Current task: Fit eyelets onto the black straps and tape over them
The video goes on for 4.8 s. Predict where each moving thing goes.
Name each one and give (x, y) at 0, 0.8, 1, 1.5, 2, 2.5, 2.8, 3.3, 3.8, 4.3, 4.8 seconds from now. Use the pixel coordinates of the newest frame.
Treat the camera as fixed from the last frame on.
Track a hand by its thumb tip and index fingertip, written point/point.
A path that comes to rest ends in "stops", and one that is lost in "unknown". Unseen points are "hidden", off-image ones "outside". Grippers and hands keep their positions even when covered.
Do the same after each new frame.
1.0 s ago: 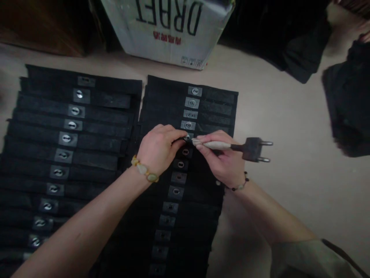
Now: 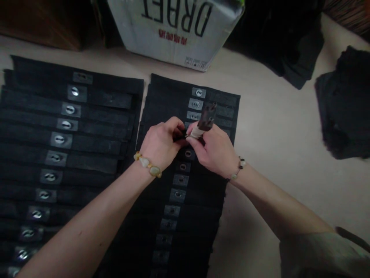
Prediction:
white-handled hand tool with a dark two-pronged head: (202, 124) (232, 121) (226, 118) (190, 110) (227, 119) (229, 106) (206, 99) (211, 108) (235, 89) (214, 79) (247, 80)
left hand: (184, 138)/(184, 131) (191, 125)/(194, 124) (190, 125)/(192, 124) (187, 125)/(187, 117) (190, 122)/(191, 116) (194, 115)/(197, 114) (191, 115)/(195, 105) (191, 116)/(193, 105) (198, 102)/(201, 100) (193, 104)/(197, 87) (199, 95)/(201, 90)
right hand: (188, 136)/(185, 133) (204, 125)/(203, 123) (200, 125)/(199, 124) (190, 122)/(184, 118) (204, 122)/(202, 121) (204, 114)/(203, 114) (199, 114)/(197, 112) (197, 114)/(194, 112) (208, 99)/(208, 97) (200, 96)/(195, 93) (214, 89)/(213, 87)

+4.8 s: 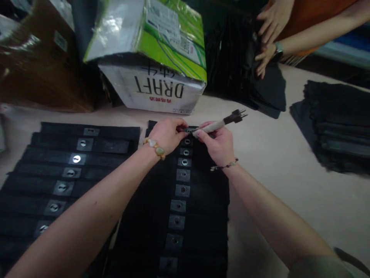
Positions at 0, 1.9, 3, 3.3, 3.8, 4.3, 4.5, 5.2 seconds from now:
white-handled hand tool with a dark two-pronged head: (222, 123) (265, 233) outside outside hidden outside outside outside
right hand: (197, 131)/(197, 128) (207, 217)/(212, 203) outside outside outside outside outside outside

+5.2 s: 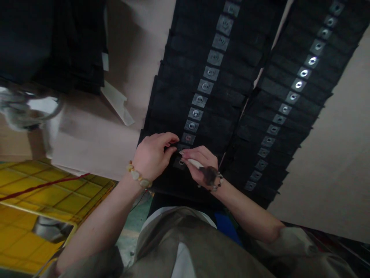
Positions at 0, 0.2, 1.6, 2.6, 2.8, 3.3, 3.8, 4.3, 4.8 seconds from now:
white-handled hand tool with a dark two-pronged head: (202, 169) (226, 147) (187, 150) (208, 126) (194, 131) (236, 113) (217, 119) (206, 121) (240, 77)
left hand: (177, 145)/(181, 141) (189, 138)/(190, 136) (182, 139)/(185, 130) (190, 125)/(189, 117) (188, 125)/(188, 117) (197, 113)/(198, 111) (196, 111)/(196, 104) (194, 110)/(193, 103) (202, 96)/(201, 97)
right hand: (186, 158)/(182, 158) (200, 144)/(200, 143) (185, 140)/(184, 141) (194, 125)/(192, 126) (189, 125)/(188, 128) (205, 114)/(204, 113) (199, 113)/(197, 115) (196, 112)/(194, 116) (210, 92)/(210, 91)

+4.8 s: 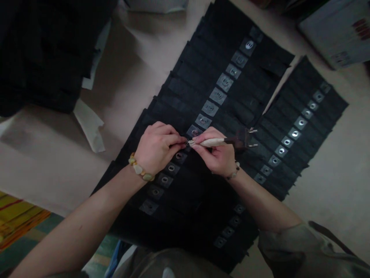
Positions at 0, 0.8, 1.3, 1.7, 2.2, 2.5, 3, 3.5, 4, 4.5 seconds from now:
white-handled hand tool with a dark two-pronged head: (225, 141) (202, 138) (197, 153) (248, 143) (220, 137) (207, 129) (229, 149) (245, 118) (229, 122) (224, 129)
left hand: (186, 142)/(186, 141) (182, 141)/(180, 133) (179, 140)/(180, 134) (193, 132)/(196, 131) (192, 131)/(194, 123) (189, 130)/(191, 120) (194, 125)/(197, 121) (204, 118)/(205, 117) (201, 118)/(202, 110) (199, 116)/(200, 110)
right hand: (193, 144)/(194, 143) (185, 143)/(184, 142) (184, 145)/(182, 147) (206, 141)/(205, 137) (197, 134)/(195, 134) (193, 129)/(191, 131) (204, 137)/(202, 135) (212, 120)/(212, 119) (206, 120)/(204, 120) (206, 120)/(203, 123)

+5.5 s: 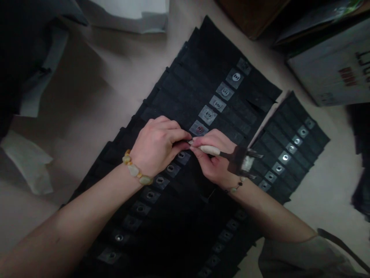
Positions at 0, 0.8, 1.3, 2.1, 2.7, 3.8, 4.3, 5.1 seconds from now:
white-handled hand tool with a dark two-pronged head: (224, 155) (252, 146) (246, 134) (214, 119) (275, 162) (199, 186) (173, 261) outside
left hand: (190, 141)/(190, 139) (190, 139)/(190, 131) (199, 125)/(200, 125) (192, 123)/(195, 119) (187, 121)/(197, 118) (184, 120)/(195, 119) (182, 120)/(195, 119) (188, 121)/(196, 120)
right hand: (192, 147)/(190, 147) (205, 139)/(205, 138) (208, 132)/(206, 130) (199, 126)/(197, 126) (220, 130)/(218, 124) (174, 182)/(170, 178) (149, 220)/(143, 219) outside

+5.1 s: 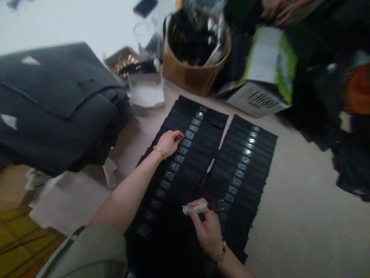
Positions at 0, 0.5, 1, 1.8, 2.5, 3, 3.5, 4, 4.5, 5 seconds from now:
white-handled hand tool with a dark two-pronged head: (207, 207) outside outside (269, 234) (214, 132) (214, 130) (213, 131) (211, 132) (201, 132) (189, 136)
left hand: (179, 140)/(183, 138) (193, 168)/(197, 164) (172, 240)/(175, 222) (172, 158)/(175, 153) (191, 132)/(191, 132) (191, 133)/(191, 131) (191, 134)/(191, 130) (190, 132)/(190, 132) (189, 132)/(190, 126) (186, 131)/(188, 127)

